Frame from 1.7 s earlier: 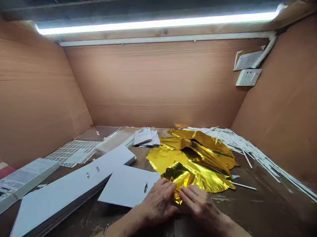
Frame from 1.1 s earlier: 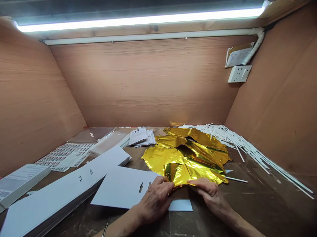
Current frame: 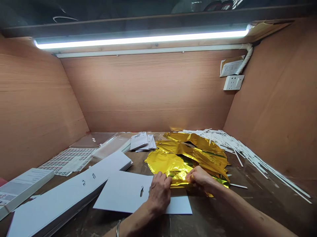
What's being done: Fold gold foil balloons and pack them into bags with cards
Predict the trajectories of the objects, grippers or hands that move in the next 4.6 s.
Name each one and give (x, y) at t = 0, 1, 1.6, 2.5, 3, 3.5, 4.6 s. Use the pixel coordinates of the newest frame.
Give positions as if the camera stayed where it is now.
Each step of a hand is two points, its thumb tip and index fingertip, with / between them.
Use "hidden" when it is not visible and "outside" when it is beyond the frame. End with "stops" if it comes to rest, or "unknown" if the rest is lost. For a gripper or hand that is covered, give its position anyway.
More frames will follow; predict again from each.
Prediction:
gold foil balloon: (179, 180) (169, 195) (171, 186) (171, 203) (161, 206) hidden hidden
white printed folding card: (139, 194) (139, 194) (135, 206) (136, 209) (135, 205) (165, 209) (158, 197)
left hand: (168, 186)/(171, 186) (104, 198)/(93, 200) (108, 192)/(106, 191) unknown
right hand: (187, 178)/(188, 181) (174, 186)/(182, 191) (174, 179)/(181, 186) (173, 193)/(179, 201) (168, 199)/(173, 204) (168, 198)/(167, 202) unknown

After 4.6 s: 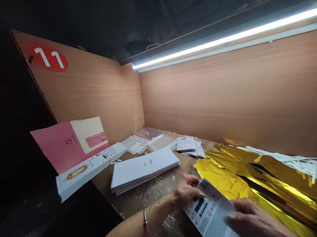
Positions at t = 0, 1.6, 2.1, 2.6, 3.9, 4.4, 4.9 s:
white printed folding card: (211, 212) hidden hidden hidden (244, 167) outside (231, 236)
clear plastic bag: (163, 142) (163, 142) (166, 141) (185, 135) (210, 203) (209, 179) (205, 186)
left hand: (205, 196)/(204, 192) (159, 144)/(158, 145) (165, 143)/(166, 142) (187, 141)/(190, 141) (229, 198)/(225, 203) (212, 177)/(210, 184) (198, 173)/(199, 180)

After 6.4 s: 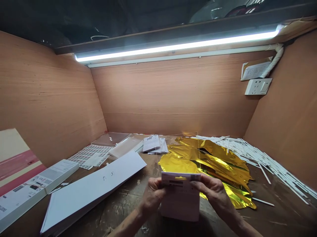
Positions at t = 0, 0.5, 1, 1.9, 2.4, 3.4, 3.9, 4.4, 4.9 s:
white printed folding card: (180, 196) (176, 190) (175, 188) (176, 186) (178, 179) (178, 176) (186, 168) (176, 171) (175, 173)
clear plastic bag: (180, 184) (176, 171) (177, 165) (176, 188) (180, 185) (179, 183) (184, 173) (179, 176) (179, 180)
white plastic straw: (263, 201) (263, 201) (263, 201) (263, 201) (263, 201) (230, 192) (208, 186) (197, 182) hidden
left hand: (176, 190)/(180, 180) (172, 176)/(174, 174) (170, 177)/(172, 175) (169, 189)/(174, 188) (175, 174)/(164, 166) (176, 191)/(178, 183) (184, 176)/(181, 176) (187, 187)/(188, 188) (181, 193)/(179, 191)
right hand: (192, 183)/(187, 180) (188, 178)/(186, 173) (188, 177)/(185, 178) (188, 190)/(184, 195) (203, 166)/(203, 165) unknown

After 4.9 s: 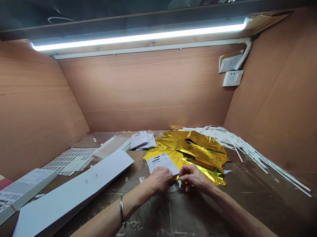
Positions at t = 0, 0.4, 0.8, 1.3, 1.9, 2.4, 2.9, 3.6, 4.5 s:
white printed folding card: (162, 165) (163, 171) (165, 172) (164, 172) (163, 174) (161, 176) (159, 165) (140, 137) (142, 139)
clear plastic bag: (166, 171) (165, 174) (167, 178) (165, 177) (163, 176) (161, 177) (159, 167) (140, 138) (142, 139)
gold foil balloon: (188, 163) (188, 163) (188, 163) (188, 163) (188, 163) (188, 163) (188, 163) (188, 163) (179, 165)
left hand: (168, 182)/(166, 181) (172, 172)/(169, 161) (174, 175)/(170, 163) (170, 189)/(171, 176) (162, 194)/(165, 197) (156, 193)/(159, 186) (154, 182)/(144, 167) (134, 141)/(134, 141) (150, 134)/(147, 130)
right hand: (180, 175)/(179, 177) (182, 183)/(180, 186) (187, 210)/(188, 218) unknown

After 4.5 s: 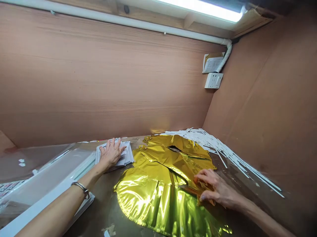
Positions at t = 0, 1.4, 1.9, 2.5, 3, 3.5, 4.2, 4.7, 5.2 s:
gold foil balloon: (168, 197) outside outside outside outside outside outside hidden hidden
left hand: (124, 146)/(121, 139) (116, 180)/(117, 174) (118, 181)/(121, 180) (113, 180)/(116, 178) (117, 179)/(119, 178) outside outside (113, 220)/(122, 230) (117, 183)/(117, 188)
right hand: (201, 195)/(195, 181) outside outside outside/(135, 229) outside/(217, 227) outside/(211, 230) outside (232, 215)/(227, 211) outside

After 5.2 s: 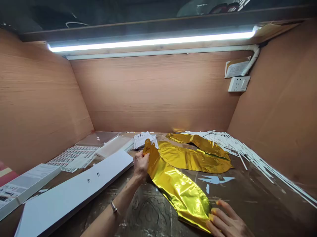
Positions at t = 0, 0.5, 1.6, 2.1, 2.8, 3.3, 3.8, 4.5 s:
gold foil balloon: (177, 188) (184, 191) (168, 187) (172, 194) (177, 185) (180, 182) (180, 183) (185, 182)
left hand: (150, 152)/(150, 155) (196, 213)/(191, 211) (187, 227)/(182, 200) outside/(182, 204) (179, 221)/(178, 204) (171, 190)/(176, 188) (169, 189)/(173, 188) (181, 196)/(183, 188)
right hand: (219, 225)/(209, 227) (215, 220)/(205, 221) (167, 185)/(168, 184) (165, 183)/(165, 175) (185, 206)/(177, 205) (193, 192)/(190, 198) (195, 189)/(193, 195) (196, 187)/(195, 186)

